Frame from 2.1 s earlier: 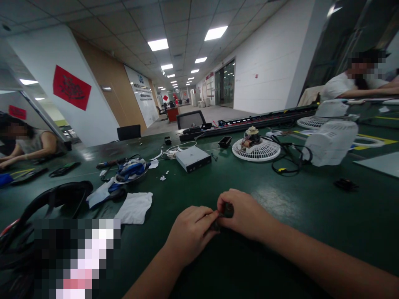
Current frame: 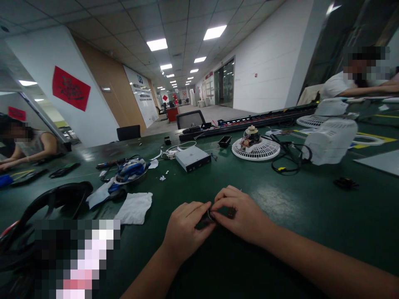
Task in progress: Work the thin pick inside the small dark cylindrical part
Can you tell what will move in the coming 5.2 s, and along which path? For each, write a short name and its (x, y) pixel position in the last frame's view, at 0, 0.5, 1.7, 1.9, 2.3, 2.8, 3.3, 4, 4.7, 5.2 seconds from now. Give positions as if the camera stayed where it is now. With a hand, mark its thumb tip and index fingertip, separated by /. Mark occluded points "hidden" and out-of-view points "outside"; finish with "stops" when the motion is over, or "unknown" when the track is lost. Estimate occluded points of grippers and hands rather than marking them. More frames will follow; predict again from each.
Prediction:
small dark cylindrical part with silver rim: (209, 215) (209, 216) (208, 215) (209, 215) (202, 205) (201, 206) (204, 209) (208, 211) stops
thin screwdriver pick with amber and red handle: (231, 211) (230, 214) (234, 216) (234, 217) (233, 189) (234, 200) (234, 206) (235, 208) (240, 204) (233, 207)
left hand: (214, 221)/(213, 207) (215, 222)/(213, 208) (212, 219)/(213, 205) (212, 220)/(213, 206) (207, 210)/(204, 197) (205, 210)/(202, 197) (207, 212)/(205, 201) (211, 216)/(211, 205) stops
right hand: (215, 215)/(213, 216) (217, 215)/(214, 218) (222, 219)/(211, 222) (222, 217)/(212, 221) (227, 192)/(221, 184) (238, 201)/(233, 196) (240, 208)/(232, 204) (240, 211)/(232, 208) (245, 207)/(239, 203) (237, 211)/(230, 207)

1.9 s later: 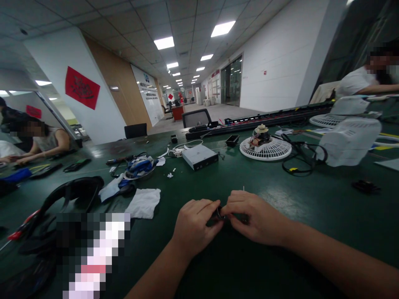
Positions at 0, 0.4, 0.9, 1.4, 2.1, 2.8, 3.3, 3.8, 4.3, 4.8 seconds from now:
small dark cylindrical part with silver rim: (218, 213) (210, 203) (210, 203) (213, 206) (217, 209) (215, 207) (215, 209) (213, 208) stops
thin screwdriver pick with amber and red handle: (244, 216) (244, 188) (245, 199) (246, 204) (247, 207) (252, 202) (244, 205) (242, 207) (248, 204) (241, 205)
left hand: (220, 218)/(221, 204) (215, 208)/(212, 194) (213, 208)/(211, 195) (216, 210)/(214, 199) (220, 214)/(220, 203) (218, 212)/(216, 200) stops
right hand: (231, 216)/(221, 219) (237, 190)/(230, 183) (249, 199)/(244, 194) (252, 206)/(244, 202) (252, 210)/(243, 206) (258, 206)/(251, 201) (249, 209)/(241, 205) (250, 211)/(239, 209) (255, 210)/(244, 205) (249, 209)/(239, 205)

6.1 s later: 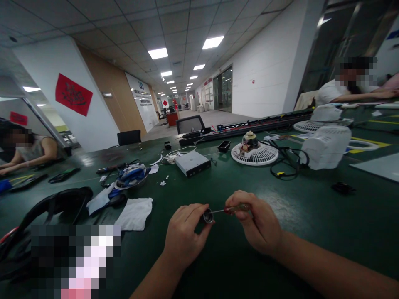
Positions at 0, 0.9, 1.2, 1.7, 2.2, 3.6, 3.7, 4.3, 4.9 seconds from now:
right hand: (236, 210)/(229, 208) (239, 211)/(231, 209) (240, 208)/(231, 208) (241, 218)/(230, 215) (241, 217)/(231, 213) (234, 213)/(228, 211) (234, 211)/(228, 209) (236, 210)/(227, 209) (242, 215)/(230, 213)

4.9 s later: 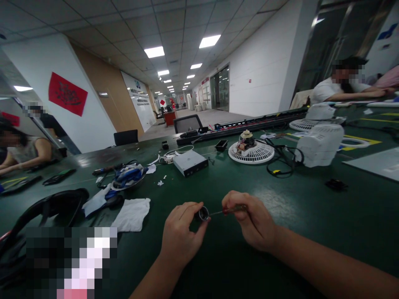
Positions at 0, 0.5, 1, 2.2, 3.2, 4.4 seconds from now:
right hand: (237, 214)/(226, 212) (236, 212)/(226, 210) (234, 215)/(225, 212) (233, 210)/(225, 209) (233, 210)/(225, 210) (227, 207)/(220, 207)

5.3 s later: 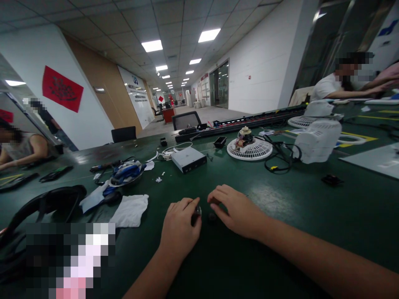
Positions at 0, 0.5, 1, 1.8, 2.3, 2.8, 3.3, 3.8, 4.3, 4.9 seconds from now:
small dark cylindrical part with silver rim: (197, 213) (194, 202) (205, 213) (205, 214) (204, 215) (205, 215) (206, 217) (207, 218) (208, 218) (212, 222)
thin screwdriver pick with amber and red handle: (221, 205) (220, 205) (227, 210) (228, 209) (230, 216) (228, 215) (229, 218) (227, 218) (228, 211) (229, 210)
left hand: (195, 214)/(200, 199) (198, 207)/(194, 191) (208, 216)/(209, 202) (208, 217)/(210, 206) (209, 218)/(210, 206) (209, 218)/(210, 206) (207, 219)/(211, 206) (211, 221)/(210, 204) (211, 222)/(211, 204) (211, 230)/(215, 199)
right hand: (214, 207)/(209, 205) (210, 214)/(209, 208) (208, 218)/(212, 214) (209, 216)/(214, 214) (210, 218)/(207, 219) (209, 215)/(207, 217) (211, 218)/(205, 219) (212, 211)/(206, 216) (210, 214)/(209, 210) (212, 218)/(217, 216)

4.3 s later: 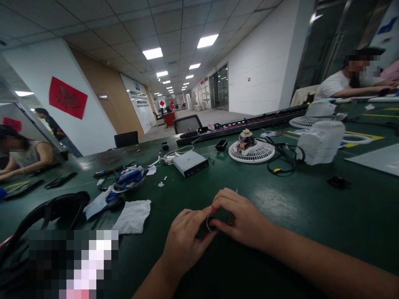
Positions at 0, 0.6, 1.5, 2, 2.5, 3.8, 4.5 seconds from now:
small dark cylindrical part with silver rim: (211, 223) (216, 228) (206, 222) (194, 209) (195, 208) (199, 210) (198, 210)
thin screwdriver pick with amber and red handle: (232, 217) (232, 216) (226, 200) (233, 197) (224, 204) (223, 206) (223, 208)
left hand: (214, 228)/(214, 210) (215, 237)/(218, 204) (204, 225)/(206, 212) (196, 214)/(193, 197) (196, 212)/(194, 195) (199, 215)/(198, 197) (199, 215)/(198, 197)
right hand: (213, 220)/(212, 216) (216, 224)/(220, 222) (219, 210)/(214, 205) (224, 199)/(214, 191) (226, 207)/(220, 202) (228, 210)/(221, 210) (228, 213)/(221, 212)

